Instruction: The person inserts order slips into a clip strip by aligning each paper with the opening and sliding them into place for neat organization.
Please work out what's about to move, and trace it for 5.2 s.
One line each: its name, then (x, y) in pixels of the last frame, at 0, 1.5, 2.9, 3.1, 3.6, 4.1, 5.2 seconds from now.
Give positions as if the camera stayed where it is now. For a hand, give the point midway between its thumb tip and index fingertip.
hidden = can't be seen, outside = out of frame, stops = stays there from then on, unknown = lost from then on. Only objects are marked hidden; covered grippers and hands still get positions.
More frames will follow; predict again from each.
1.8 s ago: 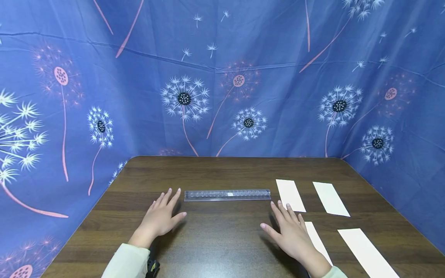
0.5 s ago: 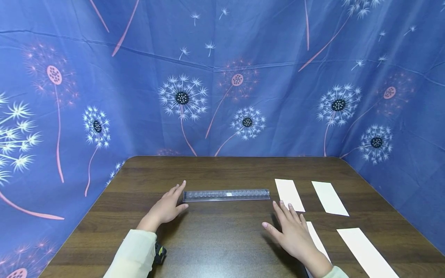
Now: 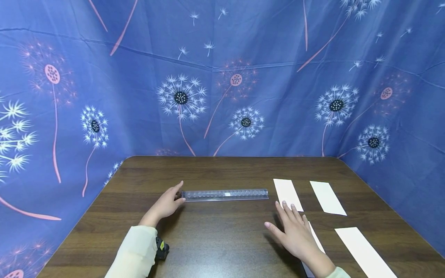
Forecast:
white paper order slip: (311, 242) (311, 242) (308, 247) (307, 247) (308, 247) (305, 246) (292, 237)

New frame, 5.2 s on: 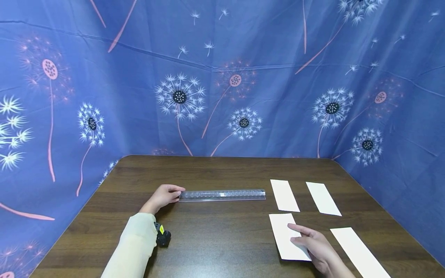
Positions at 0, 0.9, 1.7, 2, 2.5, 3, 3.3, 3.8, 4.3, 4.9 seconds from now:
white paper order slip: (289, 236) (275, 225) (266, 223) (264, 222) (260, 221) (257, 218) (254, 217) (251, 217) (248, 217) (245, 217)
right hand: (294, 235) (282, 227) (274, 225) (271, 224) (269, 223) (265, 220) (263, 220) (260, 219) (256, 220) (253, 220)

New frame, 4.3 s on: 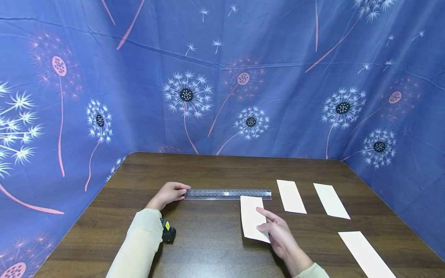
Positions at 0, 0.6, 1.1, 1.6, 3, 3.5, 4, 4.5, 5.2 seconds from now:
white paper order slip: (254, 219) (251, 218) (247, 217) (243, 218) (233, 218) (229, 218) (226, 218) (224, 218) (220, 217)
right hand: (263, 221) (259, 221) (255, 220) (251, 221) (240, 221) (236, 220) (233, 220) (230, 220) (227, 220)

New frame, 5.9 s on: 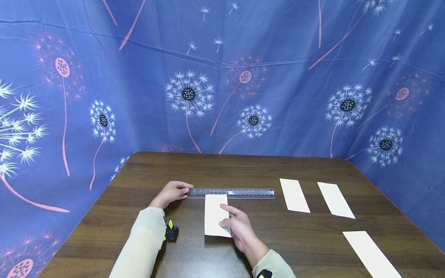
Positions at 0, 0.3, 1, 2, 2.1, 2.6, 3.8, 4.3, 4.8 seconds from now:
white paper order slip: (217, 215) (215, 215) (211, 214) (206, 213) (206, 213) (202, 212) (197, 210) (197, 208) (198, 206)
right hand: (224, 217) (222, 217) (217, 217) (212, 216) (211, 216) (207, 215) (202, 214) (203, 212) (204, 210)

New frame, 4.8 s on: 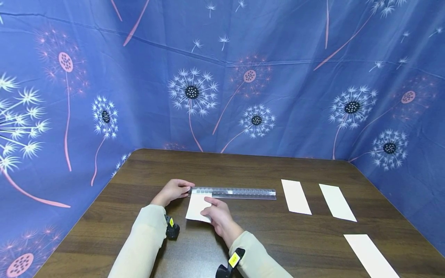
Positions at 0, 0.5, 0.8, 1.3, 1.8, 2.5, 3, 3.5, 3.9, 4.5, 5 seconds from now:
white paper order slip: (200, 205) (201, 206) (202, 206) (203, 206) (206, 207) (210, 206) (212, 206) (215, 206) (216, 206) (220, 206) (221, 206)
right hand: (206, 209) (207, 212) (208, 213) (210, 213) (213, 214) (216, 214) (218, 214) (221, 214) (223, 214) (227, 214) (229, 214)

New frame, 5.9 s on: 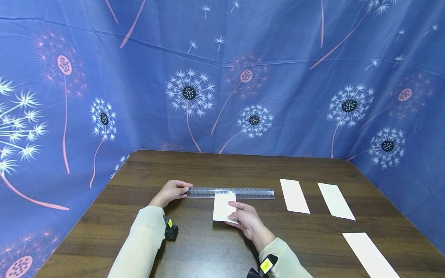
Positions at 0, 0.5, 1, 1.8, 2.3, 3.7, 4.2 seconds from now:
white paper order slip: (225, 206) (227, 206) (229, 206) (233, 207) (235, 208) (240, 208) (241, 208)
right hand: (232, 214) (234, 214) (237, 213) (240, 214) (242, 214) (248, 214) (250, 214)

